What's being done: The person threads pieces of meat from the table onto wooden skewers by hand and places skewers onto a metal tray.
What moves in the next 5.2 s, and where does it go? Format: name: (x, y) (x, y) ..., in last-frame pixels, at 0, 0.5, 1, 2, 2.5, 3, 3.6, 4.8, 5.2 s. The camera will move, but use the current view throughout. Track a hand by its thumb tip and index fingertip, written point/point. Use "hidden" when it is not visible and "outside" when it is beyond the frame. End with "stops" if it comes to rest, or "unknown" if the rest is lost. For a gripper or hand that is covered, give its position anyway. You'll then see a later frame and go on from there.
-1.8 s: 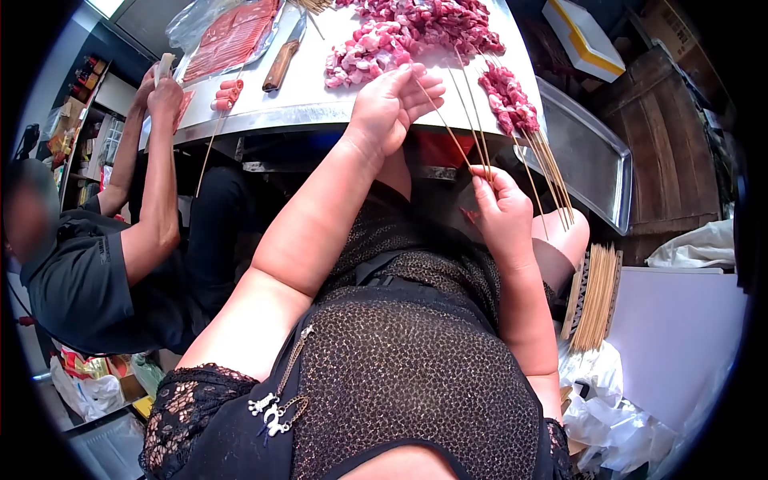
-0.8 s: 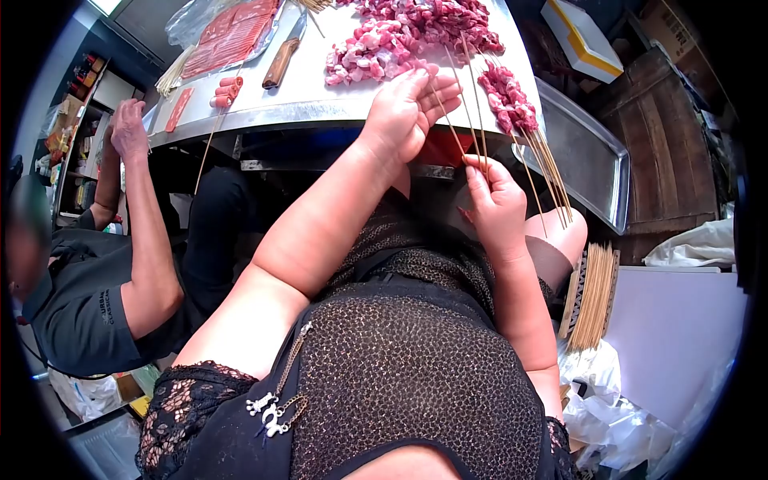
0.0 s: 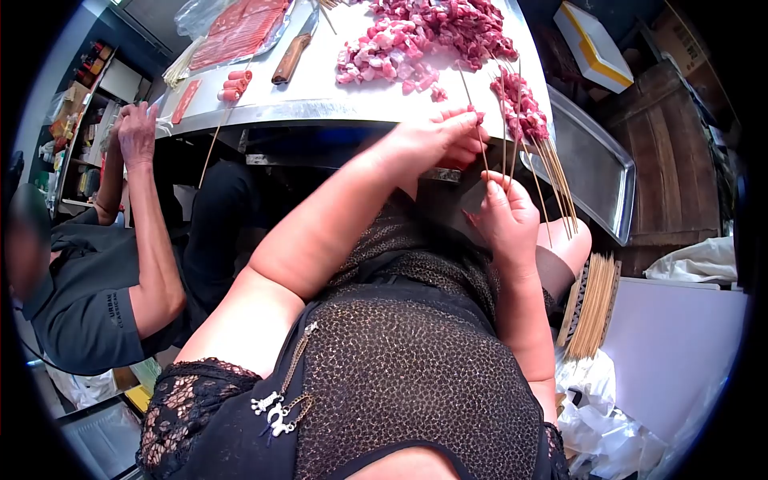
wooden skewer: (481, 142) (482, 141) (458, 132) (458, 132) (464, 133) (461, 134) (474, 115) (471, 124) (465, 124)
bunch of wooden skewers: (509, 146) (512, 143) (486, 129) (488, 130) (492, 132) (488, 133) (503, 115) (501, 121) (496, 123)
piece of red meat: (475, 116) (476, 120) (449, 110) (449, 111) (454, 113) (451, 106) (462, 86) (462, 100) (453, 100)
piece of pale fatty meat: hidden (405, 61) (424, 61) (420, 49) (430, 55) (437, 59) hidden hidden hidden
piece of pink meat: hidden hidden hidden hidden hidden hidden hidden (369, 32) (426, 50)
left hand: (470, 112)/(478, 114) (409, 63)/(400, 65) (410, 54)/(420, 54) (413, 49)/(428, 53) (417, 54)/(435, 60) (426, 60)/(446, 66) (407, 39)/(407, 23) (379, 21)/(369, 10) (425, 56)/(436, 66)
right hand: (490, 185)/(482, 176) (493, 188)/(487, 179) (475, 176)/(468, 168) (477, 177)/(471, 171) (482, 179)/(479, 171) (476, 176)/(469, 169) (489, 152)/(484, 144) (487, 165)/(482, 158) (481, 168)/(479, 157)

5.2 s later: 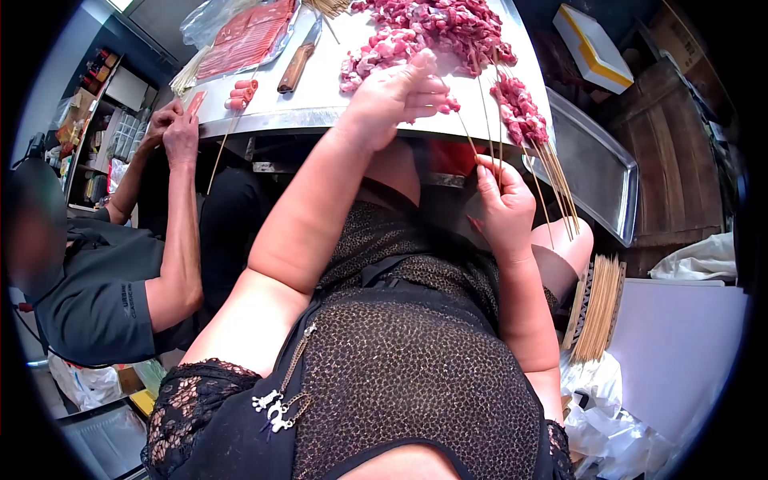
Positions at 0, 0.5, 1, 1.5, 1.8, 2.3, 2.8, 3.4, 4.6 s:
wooden skewer: (464, 128) (469, 139) (468, 144) (468, 147) (454, 153) (456, 154) (478, 142) (461, 147) (455, 150)
bunch of wooden skewers: (494, 127) (496, 138) (497, 143) (497, 146) (485, 149) (482, 153) (507, 143) (489, 143) (486, 149)
piece of red meat: (452, 106) (459, 118) (459, 127) (458, 131) (444, 132) (452, 140) (472, 126) (455, 136) (450, 138)
piece of pink meat: (425, 58) (431, 65) (431, 72) (437, 81) (429, 87) (449, 124) (467, 116) (451, 125) (447, 125)
left hand: (424, 64)/(435, 73) (424, 72)/(437, 67) (416, 72)/(435, 73) (429, 81)/(447, 84) (427, 88)/(444, 92) (446, 125)/(459, 125) (417, 84)/(408, 83) (417, 69)/(431, 75) (430, 80)/(450, 87)
right hand: (481, 171)/(479, 161) (489, 183)/(489, 174) (493, 188)/(491, 179) (492, 192)/(490, 184) (472, 196)/(466, 189) (469, 182)/(460, 175) (490, 181)/(482, 174) (478, 189)/(474, 182) (470, 194)/(463, 186)

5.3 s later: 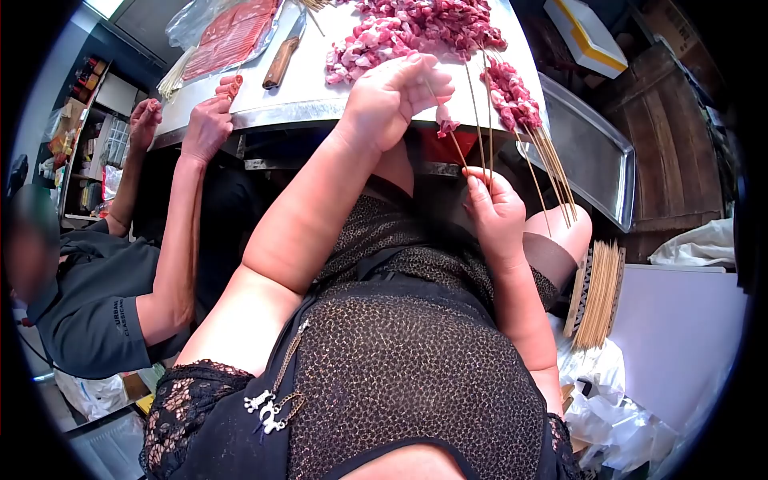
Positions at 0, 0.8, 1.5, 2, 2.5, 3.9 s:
wooden skewer: (454, 138) (485, 116) (482, 119) (492, 126) (484, 130) (469, 131)
bunch of wooden skewers: (485, 136) (516, 118) (513, 123) (523, 132) (515, 134) (501, 134)
piece of red meat: (448, 128) (480, 100) (478, 105) (490, 111) (480, 116) (465, 123)
piece of red meat: (420, 60) (471, 75) (470, 82) (483, 88) (472, 92) (454, 102)
piece of red meat: hidden hidden hidden hidden (410, 42) (424, 49)
left hand: (413, 61)/(434, 63) (400, 46)/(406, 44) (433, 79)/(443, 73) (384, 66)/(394, 58) (407, 43)/(411, 40) (415, 52)/(430, 49)
right hand: (471, 182)/(466, 174) (495, 157)/(486, 150) (494, 163)/(485, 156) (502, 169)/(494, 161) (496, 171)/(487, 164) (486, 175)/(478, 170)

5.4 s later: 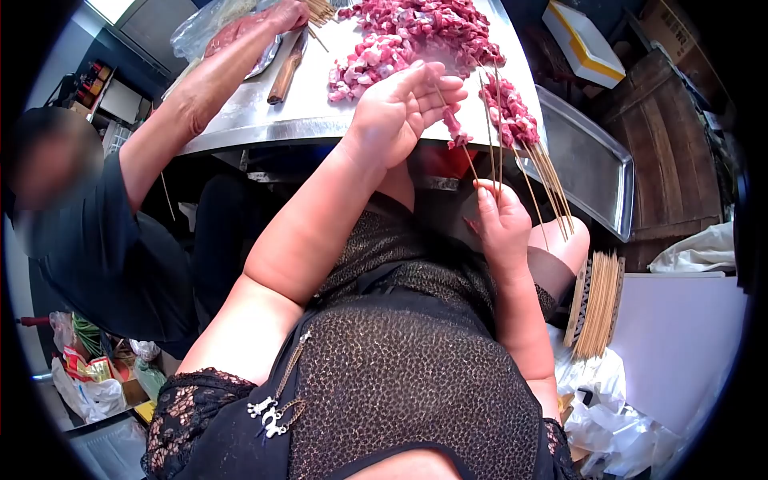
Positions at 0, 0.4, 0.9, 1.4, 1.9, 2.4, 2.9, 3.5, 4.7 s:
wooden skewer: (463, 146) (467, 149) (468, 148) (453, 162) (470, 152) (482, 156) (521, 141) (530, 151) (530, 151)
bunch of wooden skewers: (496, 148) (500, 153) (505, 153) (474, 165) (505, 163) (511, 161) (528, 143) (479, 153) (467, 146)
piece of red meat: (451, 121) (455, 124) (460, 121) (463, 127) (465, 132) hidden hidden hidden hidden
piece of red meat: (432, 71) (435, 77) (452, 96) (454, 105) (456, 113) hidden hidden hidden hidden
piece of red meat: hidden hidden hidden hidden hidden hidden (368, 102) (393, 82) (424, 84)
left hand: (418, 72)/(440, 71) (427, 75)/(446, 79) (445, 95)/(469, 97) (432, 88)/(449, 90) (421, 72)/(472, 91) (448, 78)/(469, 84) (373, 110)/(359, 109) (390, 100)/(387, 90) (416, 81)/(435, 85)
right hand: (481, 193)/(477, 187) (486, 197)/(483, 190) (486, 194)/(477, 188) (480, 215)/(479, 199) (485, 209)/(481, 193) (498, 195)/(495, 176) (536, 169)/(537, 150) (488, 189)/(481, 197) (478, 194)/(477, 184)

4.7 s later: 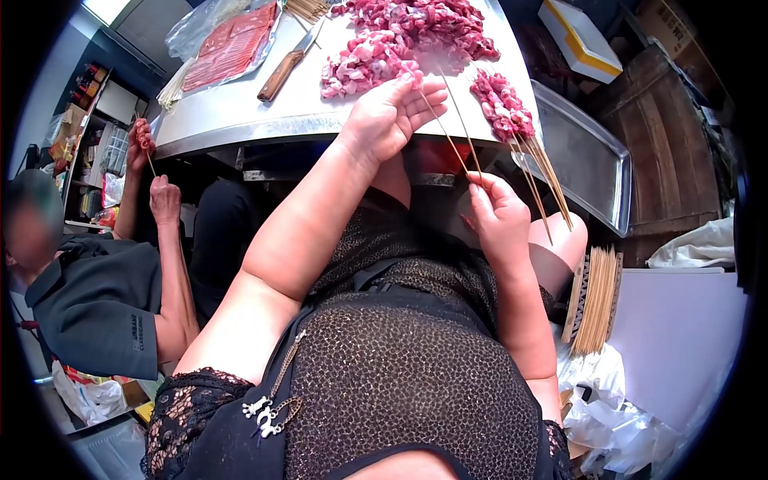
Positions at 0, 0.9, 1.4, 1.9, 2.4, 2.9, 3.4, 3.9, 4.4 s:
bunch of wooden skewers: (460, 140) (468, 136) (466, 144) (464, 150) (458, 142) (484, 130) (458, 143) stops
piece of red meat: (415, 79) (434, 92) (432, 98) (441, 114) (441, 124) (474, 132) (451, 153) stops
piece of pink meat: hidden hidden hidden hidden hidden (384, 92) (410, 72) (410, 82) (407, 80)
left hand: (407, 76)/(426, 80) (425, 77)/(439, 73) (422, 79)/(438, 80) (427, 98)/(443, 97) (432, 110)/(448, 116) (393, 110)/(396, 95) (403, 80)/(416, 72) (404, 88)/(423, 82) (397, 77)/(420, 80)
right hand: (472, 189)/(470, 179) (476, 182)/(472, 171) (477, 190)/(474, 179) (475, 196)/(471, 185) (461, 188)/(455, 176) (484, 167)/(477, 156) (468, 187)/(462, 178) stops

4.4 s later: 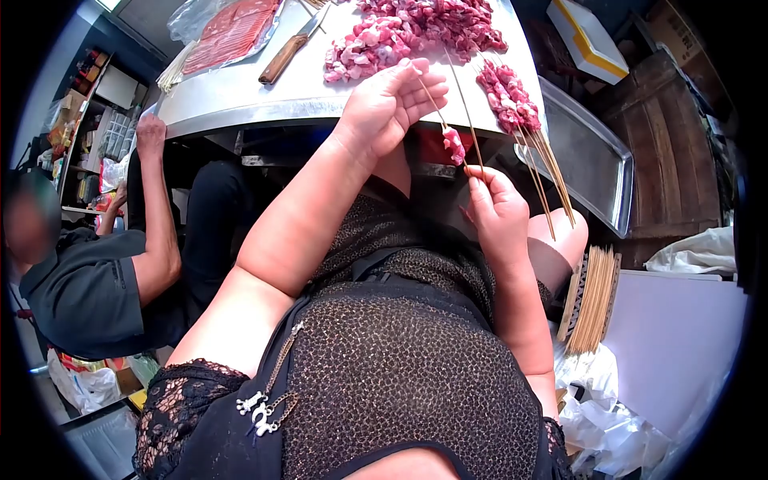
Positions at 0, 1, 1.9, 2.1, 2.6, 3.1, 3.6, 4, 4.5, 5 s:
bunch of wooden skewers: (461, 136) (465, 129) (467, 126) (476, 125) (505, 135) (467, 134) (471, 136) (475, 134) (475, 128) (461, 141)
piece of red meat: (454, 146) (457, 141) (457, 137) (467, 135) (495, 144) (461, 147) (465, 149) (469, 148) (468, 138) hidden
piece of pink meat: (414, 66) (437, 81) (448, 110) (464, 114) (494, 115) (451, 123) (456, 125) (461, 128) (464, 122) hidden
piece of pink meat: hidden hidden hidden hidden (452, 63) (432, 72) (427, 65) (436, 71) (455, 100) hidden
left hand: (403, 62)/(427, 67) (439, 91)/(459, 97) (431, 67)/(453, 69) (454, 88)/(476, 96) (448, 71)/(434, 65) (434, 75)/(449, 81) (428, 64)/(447, 73) (436, 75)/(454, 84) (454, 98)/(471, 107) (451, 83)/(470, 97)
right hand: (473, 183)/(468, 173) (469, 175)/(461, 165) (471, 169)/(462, 160) (478, 166)/(470, 157) (502, 176)/(495, 166) (475, 179)/(467, 172) (481, 183)/(474, 175) (483, 182)/(477, 174) (479, 173)/(472, 164) (463, 185)/(458, 176)

